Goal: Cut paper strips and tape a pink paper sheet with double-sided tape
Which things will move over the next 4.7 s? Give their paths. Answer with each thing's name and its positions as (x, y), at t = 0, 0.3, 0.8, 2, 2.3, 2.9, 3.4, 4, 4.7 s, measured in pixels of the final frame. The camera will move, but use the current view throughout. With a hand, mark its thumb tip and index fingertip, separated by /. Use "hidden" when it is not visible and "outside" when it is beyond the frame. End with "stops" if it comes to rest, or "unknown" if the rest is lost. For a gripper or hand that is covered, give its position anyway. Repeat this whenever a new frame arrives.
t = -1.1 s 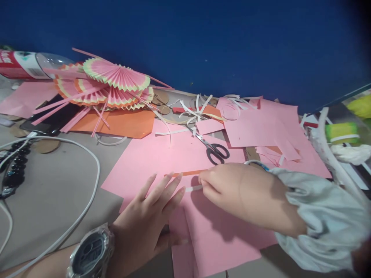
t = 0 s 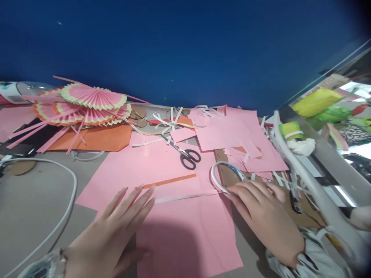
double-sided tape roll: (228, 178) (227, 187) (220, 187) stops
pink paper sheet: (187, 236) (182, 239) (175, 241) (170, 244) (169, 243) (175, 247) (170, 254) stops
left hand: (146, 241)/(156, 202) (141, 245)/(151, 204) (131, 246)/(144, 205) (132, 254)/(142, 206) (132, 252)/(142, 207) (143, 264)/(153, 224) outside/(154, 226) outside/(155, 226) outside/(152, 225)
right hand: (234, 192)/(228, 193) (227, 204)/(223, 204) (223, 204)/(217, 204) (181, 202)/(183, 200) (185, 198)/(186, 205) (184, 206)/(186, 209) (176, 208)/(186, 212) stops

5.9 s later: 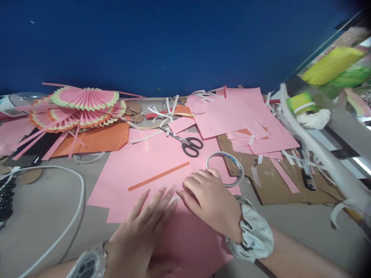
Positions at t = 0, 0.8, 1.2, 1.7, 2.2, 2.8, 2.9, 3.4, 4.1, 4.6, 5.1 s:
double-sided tape roll: (224, 169) (222, 168) stops
pink paper sheet: (185, 236) (193, 229) (188, 223) (189, 227) (188, 231) (188, 230) (188, 230) (189, 230) (189, 229) (185, 234) (188, 231)
left hand: (176, 263)/(176, 200) (176, 250)/(178, 202) (170, 237)/(175, 200) (175, 255)/(180, 204) (174, 259)/(180, 208) (175, 261)/(183, 211) (175, 261)/(183, 211) (174, 261)/(183, 213) (173, 259)/(183, 212) (169, 271)/(168, 209) (186, 259)/(182, 202)
right hand: (183, 187)/(189, 194) (221, 158)/(206, 168) (210, 182)/(213, 178) (220, 184)/(221, 179) (196, 183)/(202, 188) (195, 183)/(203, 189) (196, 183)/(203, 189) (195, 182)/(203, 188) (194, 181)/(202, 187) stops

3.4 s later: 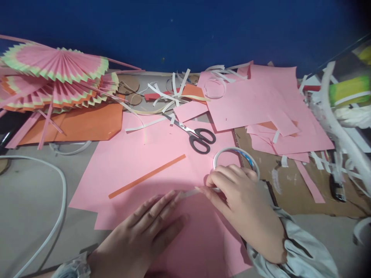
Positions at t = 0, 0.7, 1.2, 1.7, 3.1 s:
pink paper sheet: (192, 238) (192, 238) (190, 252) (193, 242) (188, 225)
left hand: (174, 271)/(186, 219) (173, 271)/(186, 218) outside/(172, 226) (188, 274)/(187, 208) (180, 230)/(191, 207)
right hand: (203, 184)/(212, 192) (201, 183)/(210, 190) (200, 183)/(209, 187) (200, 184)/(208, 187) (215, 184)/(214, 190)

